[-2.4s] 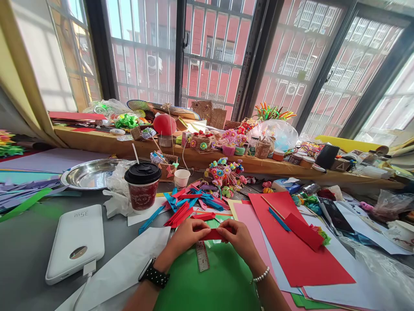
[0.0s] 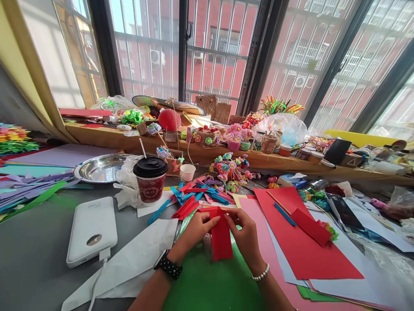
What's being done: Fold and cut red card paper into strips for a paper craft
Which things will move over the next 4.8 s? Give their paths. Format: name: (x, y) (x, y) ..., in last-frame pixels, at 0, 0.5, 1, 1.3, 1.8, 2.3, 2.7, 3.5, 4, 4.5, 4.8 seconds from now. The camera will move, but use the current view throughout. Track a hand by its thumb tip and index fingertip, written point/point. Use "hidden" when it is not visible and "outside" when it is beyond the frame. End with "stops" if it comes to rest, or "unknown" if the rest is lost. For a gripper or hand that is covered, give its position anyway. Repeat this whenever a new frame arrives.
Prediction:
small folded red card paper: (221, 236) (216, 234) (217, 234) (217, 238) (218, 242) (216, 245) (215, 246) (213, 242) (211, 252) (209, 245) (209, 253)
left hand: (221, 217)/(216, 227) (217, 212)/(207, 224) (217, 214)/(209, 224) (220, 216)/(218, 226) (221, 220)/(215, 231) (224, 226)/(219, 235) (223, 226)/(216, 236) (222, 222)/(213, 231) (224, 232)/(219, 240) (222, 225)/(218, 232) (223, 232)/(220, 241)
right hand: (228, 216)/(224, 212) (227, 221)/(219, 214) (225, 223)/(217, 216) (227, 216)/(222, 215) (225, 217)/(222, 220) (225, 217)/(223, 222) (224, 217)/(224, 224) (224, 219)/(225, 228) (221, 221)/(224, 232) (220, 219)/(225, 232) (220, 224)/(224, 232)

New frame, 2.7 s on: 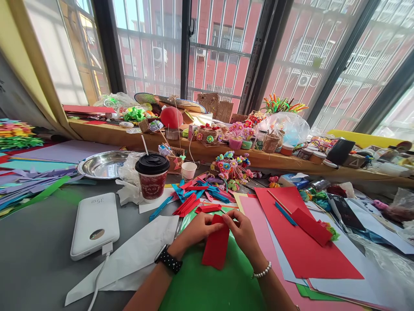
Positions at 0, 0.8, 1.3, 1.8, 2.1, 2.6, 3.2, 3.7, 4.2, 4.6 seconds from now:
small folded red card paper: (216, 244) (214, 239) (212, 249) (210, 242) (210, 250) (221, 199) (213, 203) (219, 206) stops
left hand: (224, 224)/(217, 233) (222, 220)/(214, 228) (225, 230)/(220, 238) (222, 222)/(218, 230) (224, 230)/(221, 239) (220, 214)/(218, 212) (216, 211)/(216, 209) (218, 216)/(212, 201) (220, 217)/(211, 200) (221, 227)/(215, 203)
right hand: (225, 215)/(225, 222) (224, 217)/(225, 226) (222, 219)/(224, 230) (221, 217)/(225, 230) (221, 221)/(225, 230) (232, 210)/(232, 215) (225, 221)/(223, 207) (223, 221)/(219, 221) (222, 219)/(221, 222) (221, 219)/(222, 221)

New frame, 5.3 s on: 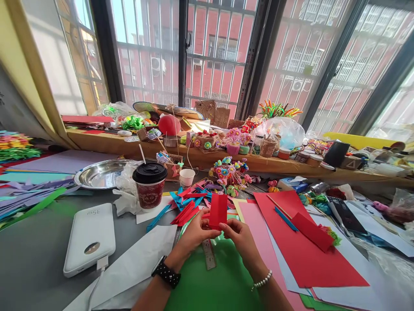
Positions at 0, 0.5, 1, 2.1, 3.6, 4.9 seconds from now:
small folded red card paper: (219, 212) (217, 213) (213, 209) (212, 211) stops
left hand: (221, 233)/(214, 212) (222, 232)/(215, 215) (217, 224)/(214, 212) (215, 223)/(210, 212) (216, 222)/(207, 209) (219, 228)/(212, 212)
right hand: (221, 225)/(222, 231) (220, 226)/(224, 235) (215, 229)/(216, 238) (213, 229)/(216, 239) (211, 232)/(217, 240) (218, 228)/(220, 238)

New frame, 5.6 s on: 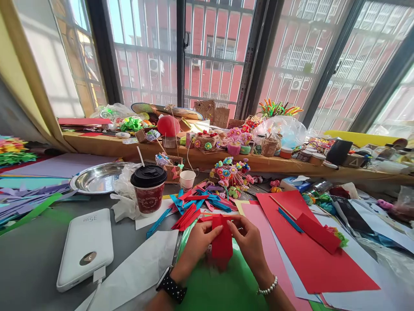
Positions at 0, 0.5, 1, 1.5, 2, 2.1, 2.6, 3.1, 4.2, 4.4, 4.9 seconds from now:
small folded red card paper: (222, 239) (220, 240) (220, 238) (221, 241) (222, 248) (222, 248) (218, 249) (217, 246) (229, 208) (221, 212) (217, 216)
left hand: (224, 225)/(224, 228) (222, 221)/(219, 231) (221, 220)/(221, 227) (226, 227)/(228, 228) (227, 232)/(226, 240) (228, 232)/(225, 240) (227, 233)/(225, 238) (225, 230)/(217, 238) (214, 215)/(214, 210) (224, 226)/(224, 224) (220, 222)/(220, 226)
right hand: (229, 221)/(226, 219) (231, 228)/(221, 220) (230, 228)/(220, 218) (232, 220)/(226, 221) (229, 224)/(226, 229) (229, 224)/(226, 229) (227, 225)/(227, 232) (225, 226)/(230, 239) (239, 215)/(239, 223) (230, 222)/(231, 228) (234, 223)/(229, 217)

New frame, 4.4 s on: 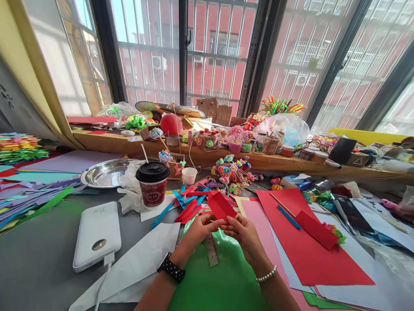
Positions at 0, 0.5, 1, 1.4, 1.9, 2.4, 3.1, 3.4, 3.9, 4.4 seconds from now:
small folded red card paper: (221, 207) (218, 211) (222, 213) (222, 212) (220, 209) (216, 215) (215, 217) (214, 220) (209, 215) (209, 217)
left hand: (223, 221)/(223, 219) (219, 217)/(219, 221) (224, 221)/(221, 228) (223, 222)/(223, 225) (224, 225)/(223, 217) (228, 230)/(225, 228) (223, 224)/(221, 221) (225, 227)/(222, 221) (220, 218)/(217, 215) (219, 219)/(217, 216)
right hand: (229, 217)/(230, 223) (233, 218)/(228, 212) (226, 223)/(225, 226) (226, 220)/(225, 223) (227, 220)/(228, 211) (226, 219)/(224, 226) stops

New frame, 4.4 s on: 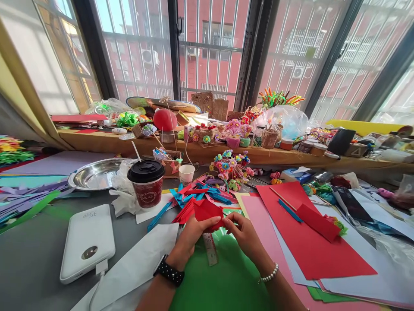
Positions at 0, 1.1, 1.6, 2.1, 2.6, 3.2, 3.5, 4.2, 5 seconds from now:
small folded red card paper: (209, 215) (222, 221) (221, 218) (221, 218) (221, 221) (223, 223) (223, 225) (221, 228) (222, 220)
left hand: (219, 217)/(217, 214) (216, 215)/(215, 214) (215, 216)/(216, 211) (214, 215)/(214, 211) (217, 213)/(218, 215) (220, 220)/(219, 217) (220, 221)/(219, 219) (221, 220)/(220, 223) (216, 211)/(217, 212)
right hand: (225, 218)/(225, 226) (233, 215)/(230, 218) (234, 216)/(227, 210) (234, 217)/(228, 214) (234, 219)/(226, 216) (230, 218)/(225, 219) (228, 217)/(225, 221) (226, 219)/(225, 224) (234, 212)/(233, 218)

